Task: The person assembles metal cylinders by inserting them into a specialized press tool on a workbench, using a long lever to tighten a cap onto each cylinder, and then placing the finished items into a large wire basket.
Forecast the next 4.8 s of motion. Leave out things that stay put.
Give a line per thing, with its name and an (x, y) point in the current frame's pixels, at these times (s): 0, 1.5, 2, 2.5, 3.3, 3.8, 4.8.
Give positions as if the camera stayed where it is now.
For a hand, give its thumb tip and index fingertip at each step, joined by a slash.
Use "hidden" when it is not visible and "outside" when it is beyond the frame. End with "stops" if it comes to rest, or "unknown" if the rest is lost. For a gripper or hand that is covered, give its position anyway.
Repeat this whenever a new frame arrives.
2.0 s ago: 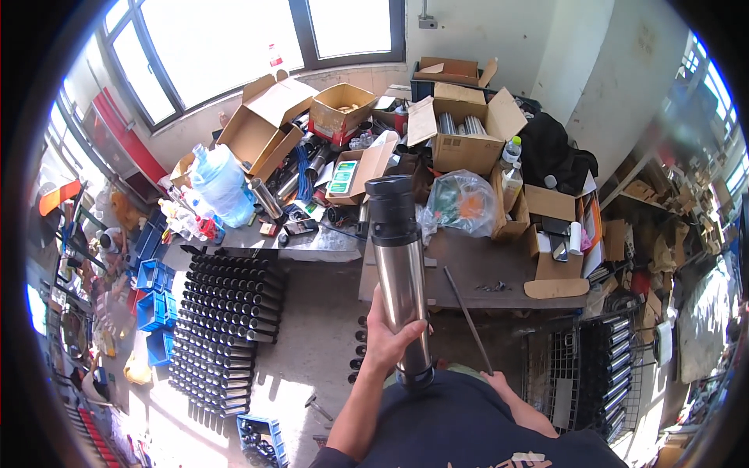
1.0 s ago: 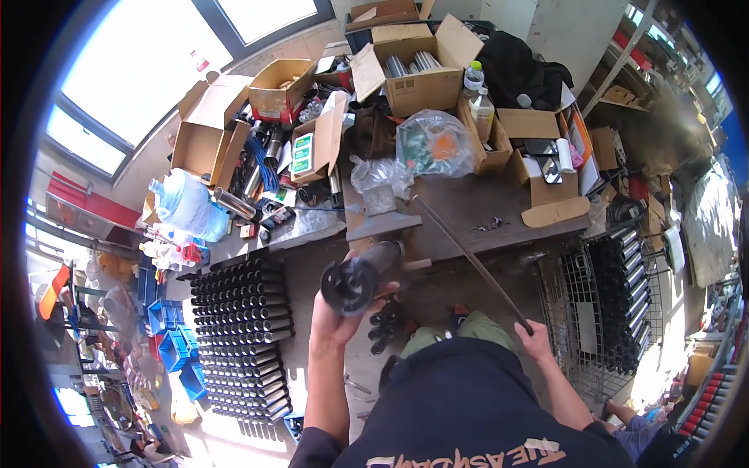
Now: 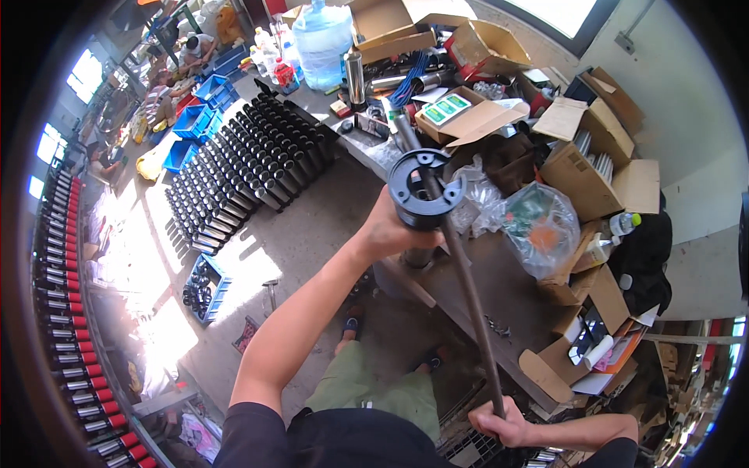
steel cylinder with black end caps: (420, 225) (423, 230) (423, 230) (423, 230) (423, 230) (408, 200) (388, 316)
long metal lever rod: (467, 287) (460, 172) (399, 114) (469, 235) (468, 289) (588, 404) (500, 351)
left hand: (439, 240)/(442, 198) (344, 239)/(323, 231) (332, 134)/(309, 123) (401, 126)/(395, 113) (425, 115)/(435, 97) (376, 213)/(402, 184) (365, 273)/(413, 323)
right hand: (476, 418)/(495, 431) (540, 119)/(537, 115) (585, 195)/(595, 189) (579, 322)/(591, 323) (513, 389)/(529, 389) (578, 343)/(578, 344) (472, 348)/(468, 355)

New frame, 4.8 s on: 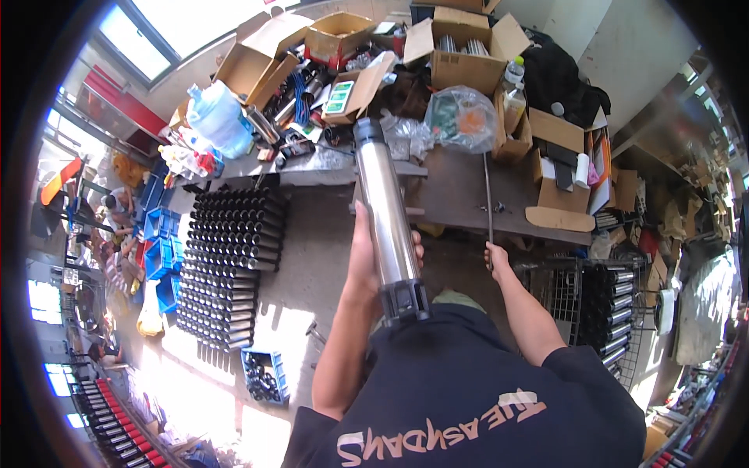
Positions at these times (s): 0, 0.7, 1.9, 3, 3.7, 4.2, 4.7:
steel cylinder with black end caps: (387, 220) (375, 206) (346, 209) (347, 203) (323, 203) (339, 212) (306, 216)
left hand: (354, 205)/(407, 215) (338, 192)/(390, 193) (314, 204)/(356, 181) (313, 190)/(359, 184) (298, 202)/(341, 176) (309, 210)/(355, 207) (278, 213)/(326, 191)
right hand: (487, 242)/(488, 250) (499, 294)/(498, 299) (493, 282)/(496, 283) (481, 241)/(482, 246) (487, 273)/(487, 278) (476, 284)/(481, 285) (480, 305)/(485, 306)

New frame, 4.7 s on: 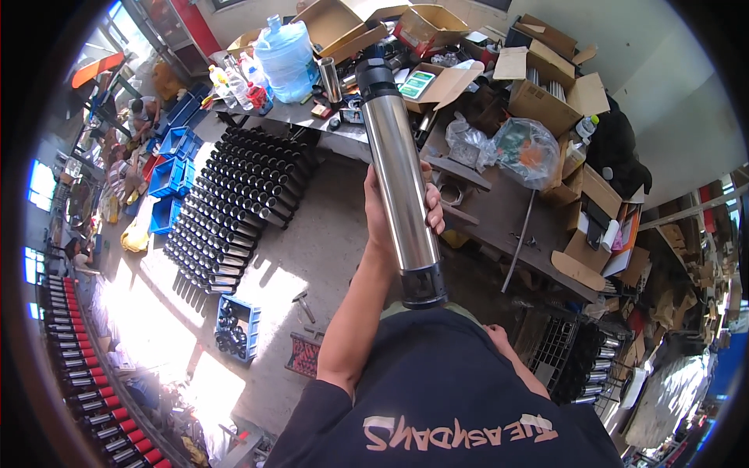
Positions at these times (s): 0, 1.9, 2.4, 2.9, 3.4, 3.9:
steel cylinder with black end caps: hidden hidden (362, 288) (366, 305) (412, 235) (455, 141)
long metal lever rod: (520, 241) (520, 241) (520, 241) (529, 236) (534, 245) (541, 269)
left hand: (371, 167)/(430, 166) (374, 324)/(374, 314) (377, 293)/(364, 289) (361, 315)/(364, 325) (433, 242)/(412, 214) (464, 105)/(455, 100)
right hand: (482, 326)/(486, 329) (512, 333)/(520, 335) (521, 291)/(525, 293) (521, 284)/(519, 289) (525, 296)/(523, 308) (520, 334)/(518, 345)

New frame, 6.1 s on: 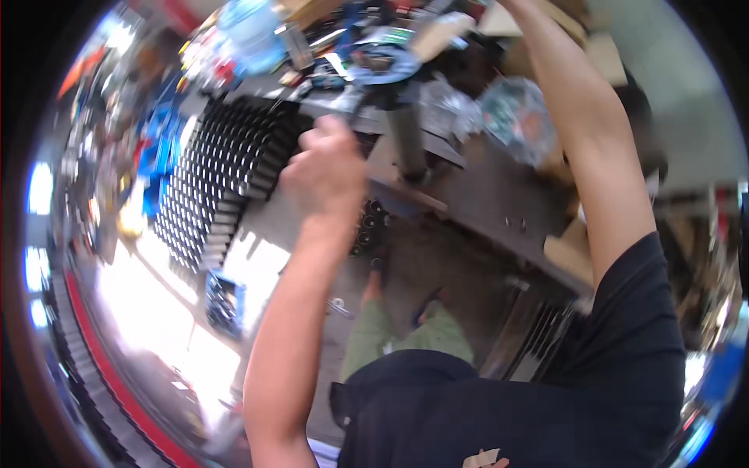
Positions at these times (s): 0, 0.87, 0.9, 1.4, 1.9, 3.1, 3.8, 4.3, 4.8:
steel cylinder with black end caps: (401, 123) (401, 123) (401, 123) (401, 123) (401, 123) (401, 123) (401, 123) (362, 121) (393, 221)
long metal lever rod: (410, 68) (440, 137) (435, 142) (346, 133) (328, 140) (467, 89) (411, 119) (528, 196) (481, 247)
left hand: (334, 140)/(328, 144) (320, 28)/(295, 49) (331, 23)/(301, 41) (467, 25)/(464, 23) (255, 262)/(270, 263) (341, 67)/(321, 64) (353, 185)/(379, 176) (354, 156)/(364, 117) (366, 191)/(409, 227)
right hand: outside (505, 203)/(525, 219) (495, 225)/(513, 245) (261, 228)/(251, 256) (423, 61)/(461, 20) (579, 176)/(600, 169) (505, 196)/(494, 197) (583, 277)/(583, 285) (484, 311)/(484, 322)

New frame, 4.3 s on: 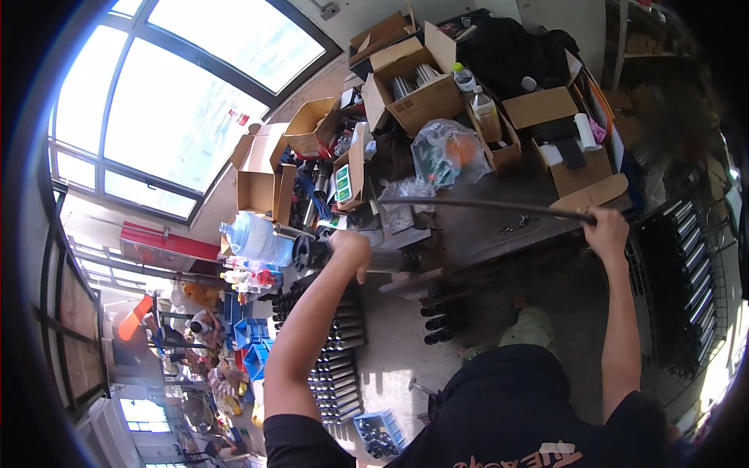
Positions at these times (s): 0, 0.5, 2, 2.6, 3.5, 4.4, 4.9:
steel cylinder with black end caps: (351, 257) (398, 303) (382, 289) (379, 242) (376, 241) (353, 292) (344, 303)
long metal lever rod: (491, 205) (489, 267) (441, 273) (426, 174) (432, 171) (478, 248) (476, 247)
left hand: (362, 280)/(354, 252) (377, 296)/(415, 299) (368, 280)/(390, 268) (359, 233)/(379, 228) (361, 235)/(374, 233) (348, 307)/(364, 272) (338, 332)/(375, 281)
right hand: (583, 216)/(590, 222) (548, 306)/(558, 314) (544, 304)/(558, 313) (505, 112)/(529, 113) (510, 104)/(523, 110) (536, 268)/(543, 290) (519, 273)/(521, 278)

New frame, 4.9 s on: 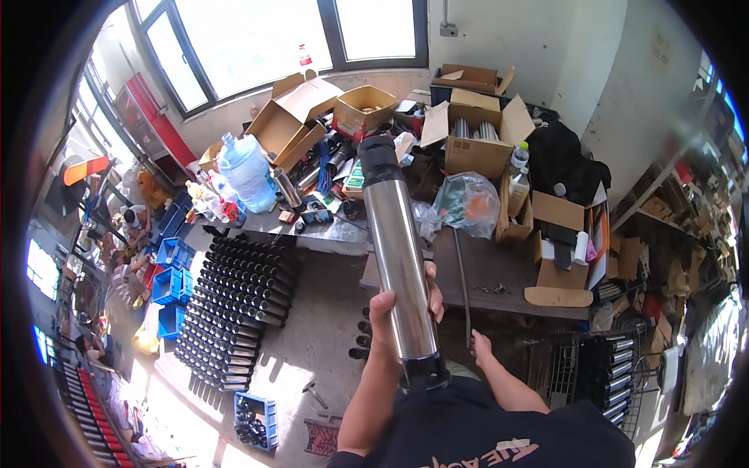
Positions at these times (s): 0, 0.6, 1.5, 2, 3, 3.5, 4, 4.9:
steel cylinder with black end caps: (401, 267) (393, 286) (375, 289) (376, 286) (352, 294) (341, 294) (442, 325) (631, 351)
left hand: (383, 290)/(428, 264) (371, 282)/(407, 263) (352, 278)/(389, 278) (352, 276)/(387, 260) (320, 277)/(366, 263) (311, 277)/(356, 271) (437, 299)/(454, 300) (432, 345)/(425, 354)
right hand: (472, 331)/(470, 336) (490, 369)/(496, 369) (474, 371)/(480, 371) (472, 369)/(477, 370) (481, 371)/(485, 375) (468, 376)/(473, 376) (429, 388)/(435, 362) (620, 350)/(615, 361)

